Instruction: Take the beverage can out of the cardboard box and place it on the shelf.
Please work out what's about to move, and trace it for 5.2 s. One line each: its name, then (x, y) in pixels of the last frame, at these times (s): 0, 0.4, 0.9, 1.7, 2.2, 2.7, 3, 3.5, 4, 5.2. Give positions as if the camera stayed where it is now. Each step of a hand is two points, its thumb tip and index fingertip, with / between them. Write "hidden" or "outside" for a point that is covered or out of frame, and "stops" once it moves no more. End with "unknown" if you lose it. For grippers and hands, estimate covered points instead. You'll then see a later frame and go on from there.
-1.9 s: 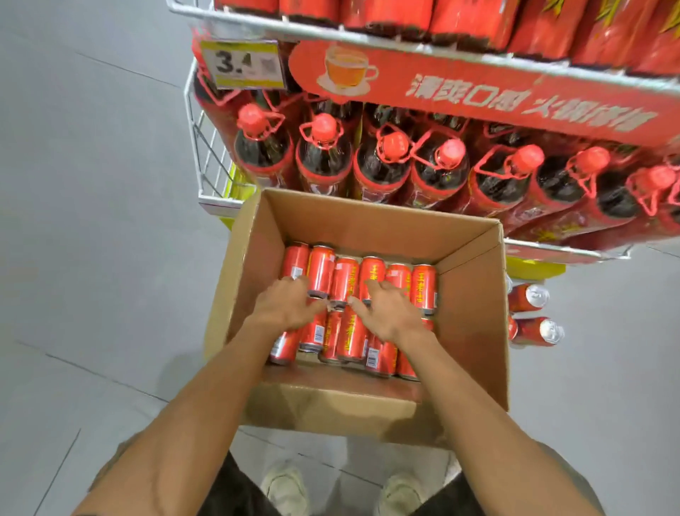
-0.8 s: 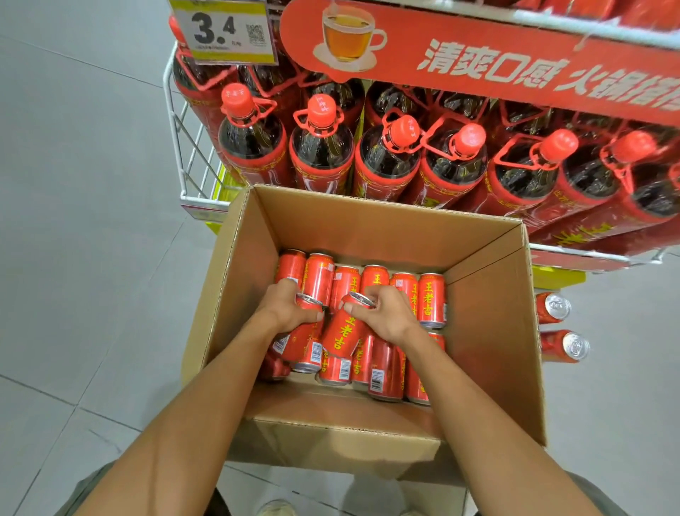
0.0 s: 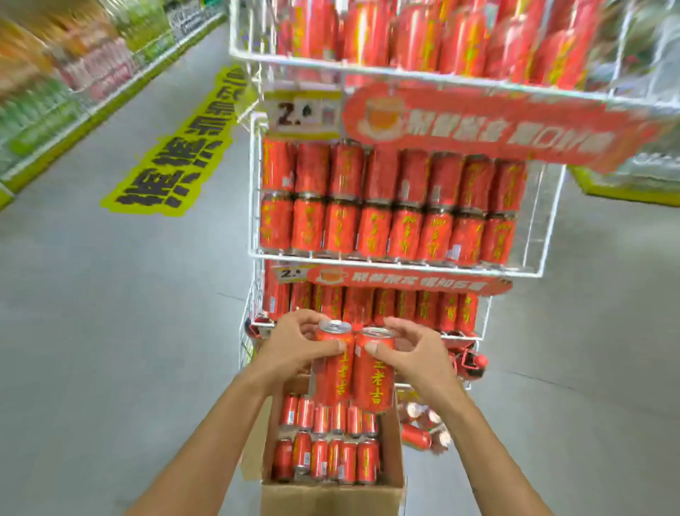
red beverage can: (333, 363) outside outside outside outside outside outside outside outside hidden
red beverage can: (374, 370) (533, 61) outside outside outside outside outside outside outside hidden
left hand: (342, 355)/(332, 333) outside outside outside outside outside outside outside outside (337, 363)/(318, 355)
right hand: (368, 350)/(381, 326) (508, 24)/(528, 11) outside outside outside outside outside outside outside (357, 348)/(372, 329)

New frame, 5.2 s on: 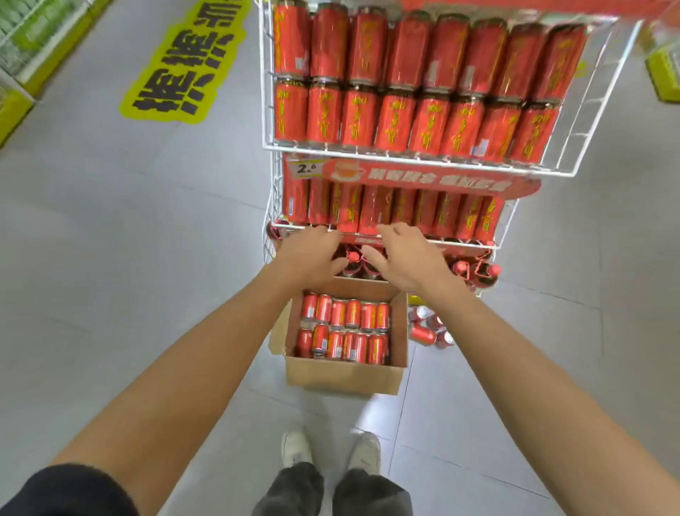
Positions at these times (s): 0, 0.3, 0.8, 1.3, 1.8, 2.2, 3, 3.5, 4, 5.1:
red beverage can: (324, 309) (324, 309) (324, 309) (328, 312) (327, 314) (326, 323) (324, 329) (332, 320) (363, 196) outside
red beverage can: (353, 314) (353, 314) (353, 314) (351, 316) (351, 318) (350, 327) (349, 332) (353, 321) (421, 206) outside
left hand: (347, 257)/(331, 250) (337, 325)/(327, 323) (337, 312)/(329, 312) (333, 303)/(323, 301) (332, 305)/(322, 302) (333, 314)/(325, 309) (333, 325)/(321, 313) (340, 320)/(332, 306) (377, 203)/(368, 164) outside
right hand: (366, 245)/(381, 231) (350, 320)/(361, 312) (348, 310)/(357, 308) (348, 305)/(359, 306) (349, 309)/(360, 308) (346, 319)/(356, 314) (344, 328)/(351, 321) (350, 320)/(360, 310) (418, 206)/(447, 172) outside

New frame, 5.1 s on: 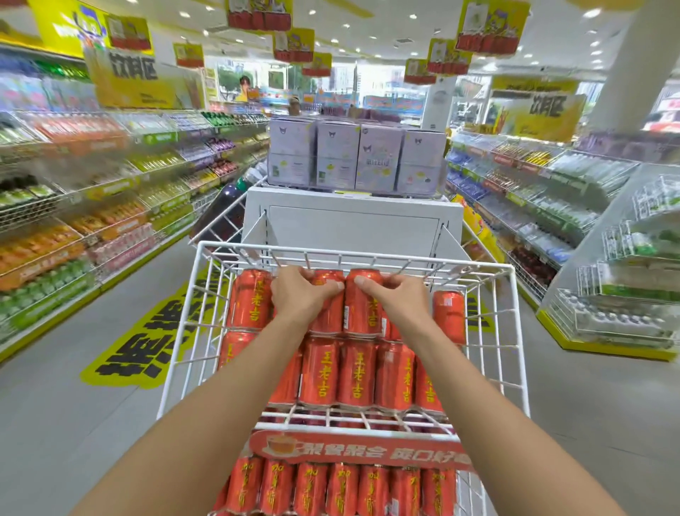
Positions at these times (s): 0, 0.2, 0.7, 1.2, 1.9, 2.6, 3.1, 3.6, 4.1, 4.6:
left hand: (348, 280)/(318, 281) (349, 283)/(325, 289) (346, 282)/(318, 293) (350, 286)/(322, 293) (345, 281)/(324, 288) (369, 380)/(342, 355) outside/(261, 515) outside outside outside
right hand: (354, 279)/(366, 287) (359, 287)/(370, 294) (353, 286)/(369, 297) (357, 283)/(370, 296) (359, 282)/(373, 300) (387, 368)/(407, 334) outside/(330, 484) outside outside outside

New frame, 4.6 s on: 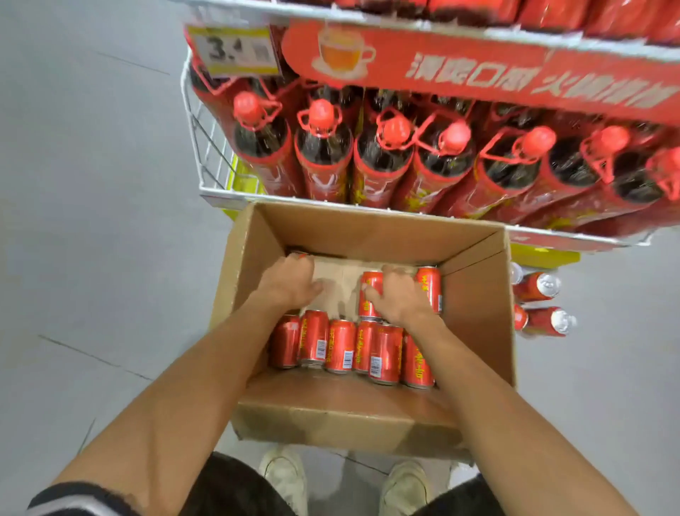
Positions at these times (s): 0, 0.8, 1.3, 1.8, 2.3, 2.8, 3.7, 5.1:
red beverage can: (297, 266) (310, 280) (333, 281) hidden hidden hidden hidden hidden
red beverage can: (371, 295) (358, 292) (363, 282) hidden hidden hidden hidden hidden
left hand: (326, 283)/(308, 273) (321, 274)/(299, 265) (343, 283)/(323, 261) unknown
right hand: (364, 285)/(384, 285) (351, 286)/(371, 285) (349, 273)/(373, 266) unknown

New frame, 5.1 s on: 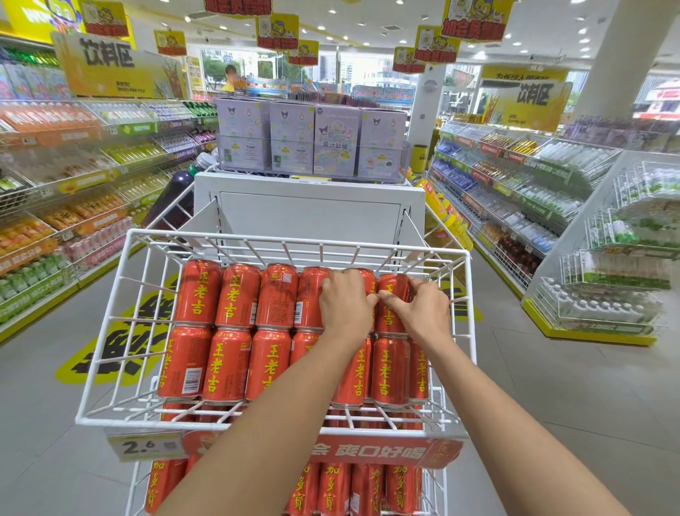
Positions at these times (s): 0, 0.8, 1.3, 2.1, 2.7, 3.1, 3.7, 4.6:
left hand: (375, 289)/(354, 283) (358, 355)/(332, 327) outside/(210, 463) outside outside outside outside outside
right hand: (378, 287)/(397, 289) (381, 331)/(402, 314) (313, 488)/(358, 413) outside outside outside outside outside

